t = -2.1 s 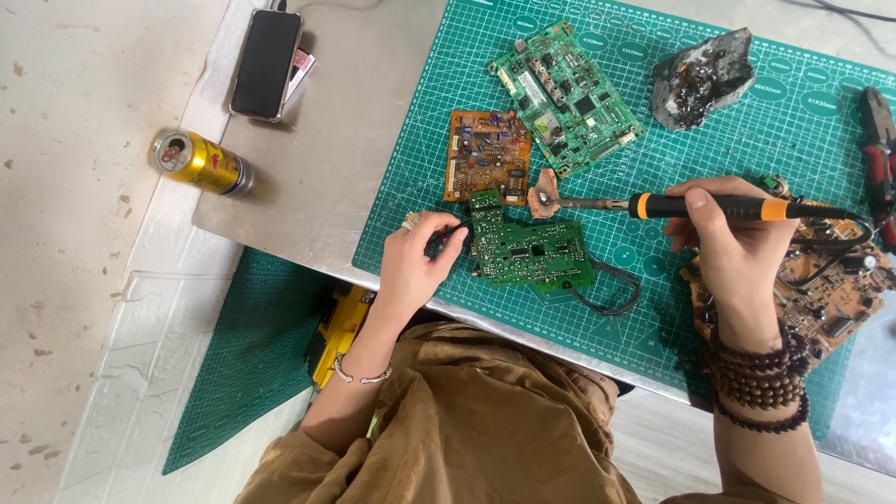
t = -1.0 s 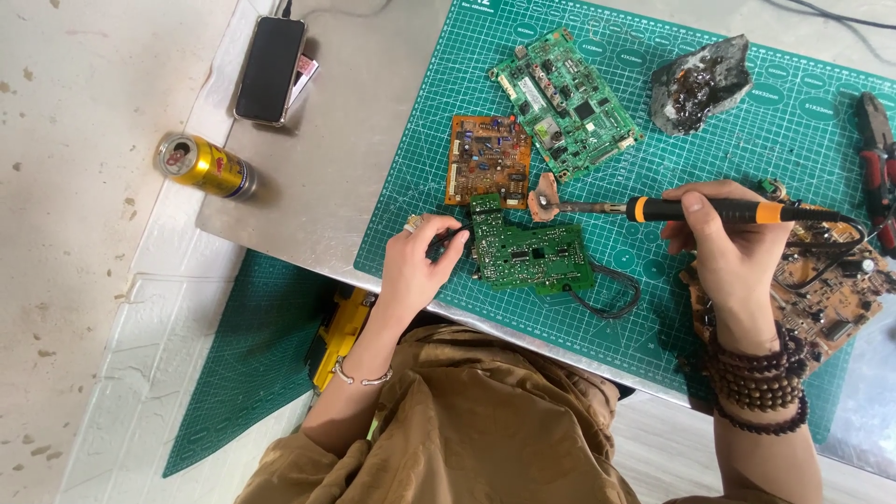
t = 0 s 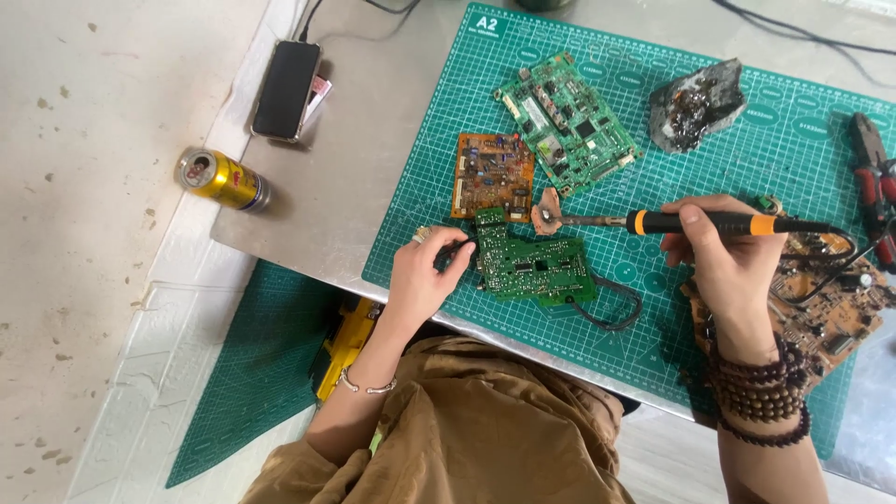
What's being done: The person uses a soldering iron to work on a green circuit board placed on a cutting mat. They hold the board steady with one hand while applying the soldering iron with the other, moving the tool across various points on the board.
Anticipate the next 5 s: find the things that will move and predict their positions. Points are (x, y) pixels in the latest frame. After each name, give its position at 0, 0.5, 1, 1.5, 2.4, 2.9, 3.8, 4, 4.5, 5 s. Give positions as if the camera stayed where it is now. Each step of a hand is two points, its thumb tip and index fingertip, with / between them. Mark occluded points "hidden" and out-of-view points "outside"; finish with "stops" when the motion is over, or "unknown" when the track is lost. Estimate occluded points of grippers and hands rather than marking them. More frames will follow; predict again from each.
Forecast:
black and orange soldering iron: (658, 223) (660, 223) (660, 222) (666, 218) (671, 221) stops
right hand: (684, 204)/(667, 209) (688, 204)/(669, 208) (686, 204)/(666, 208) (694, 197)/(673, 204) (702, 198)/(680, 205) stops

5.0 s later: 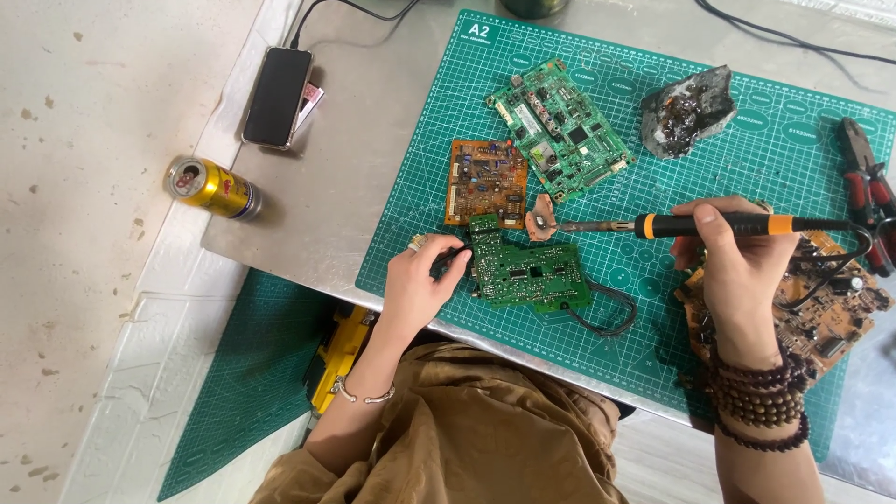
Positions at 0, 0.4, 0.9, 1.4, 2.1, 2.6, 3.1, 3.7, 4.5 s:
left hand: (467, 256)/(460, 246) (462, 253)/(462, 241) (455, 245)/(453, 235) stops

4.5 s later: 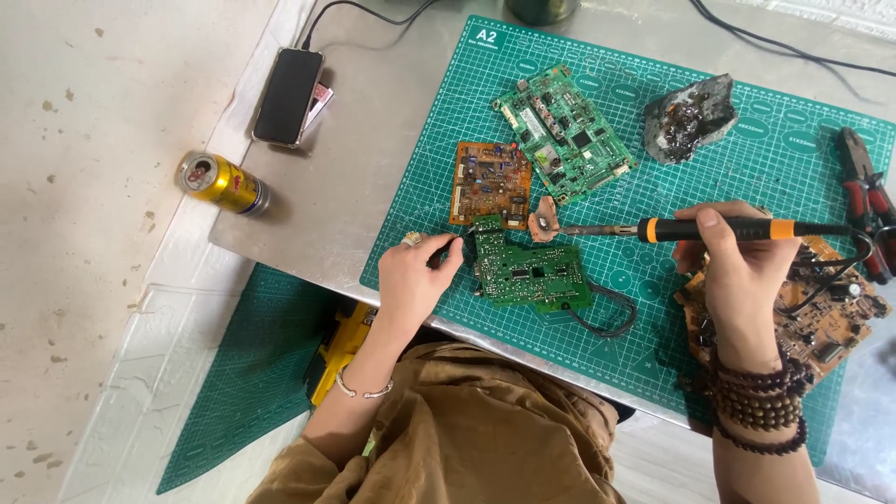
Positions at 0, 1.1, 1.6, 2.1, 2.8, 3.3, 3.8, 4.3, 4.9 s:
left hand: (460, 242)/(456, 243) (463, 238)/(459, 233) (464, 237)/(461, 229) stops

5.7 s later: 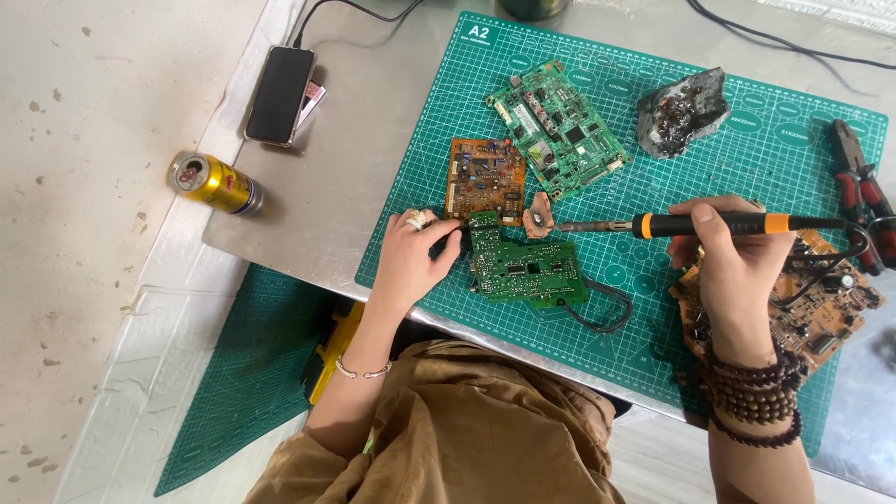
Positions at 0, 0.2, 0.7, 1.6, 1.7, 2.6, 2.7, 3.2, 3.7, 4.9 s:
black and orange soldering iron: (664, 225) (666, 226) (664, 225) (606, 225) (602, 225) (602, 226) (601, 226) (597, 225) stops
right hand: (697, 201)/(673, 211) (699, 201)/(676, 212) (698, 202)/(676, 212) (635, 216)/(614, 213) (630, 218)/(609, 213) (632, 216)/(607, 212) (630, 217)/(607, 212) (626, 217)/(605, 213) (626, 218)/(602, 212) (622, 219)/(596, 213)

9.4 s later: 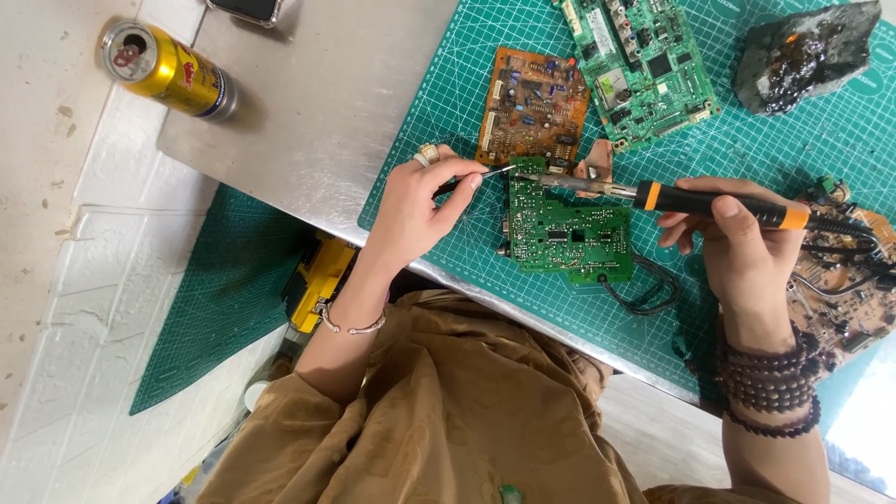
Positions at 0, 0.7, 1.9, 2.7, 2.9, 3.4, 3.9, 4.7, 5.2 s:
black and orange soldering iron: (673, 199) (674, 198) (667, 195) (664, 197) (664, 197) (667, 198) (665, 196) (664, 196) (714, 186)
black tweezers with metal tips: (475, 175) (475, 174) (475, 177) (475, 178) (476, 177) (475, 178) (475, 177) (476, 180) (500, 189)
left hand: (478, 181)/(486, 172) (478, 181)/(486, 172) (479, 181)/(488, 174) (479, 182)/(487, 173) (479, 181)/(488, 175) (479, 181)/(488, 175) (480, 182)/(487, 175) (482, 182)/(489, 175) (509, 192)/(517, 187)
right hand: (716, 199)/(682, 184) (718, 199)/(682, 184) (712, 197)/(677, 180) (708, 200)/(673, 182) (707, 200)/(673, 183) (710, 199)/(674, 181) (708, 200)/(674, 182) (707, 198)/(675, 181) (763, 186)/(724, 174)

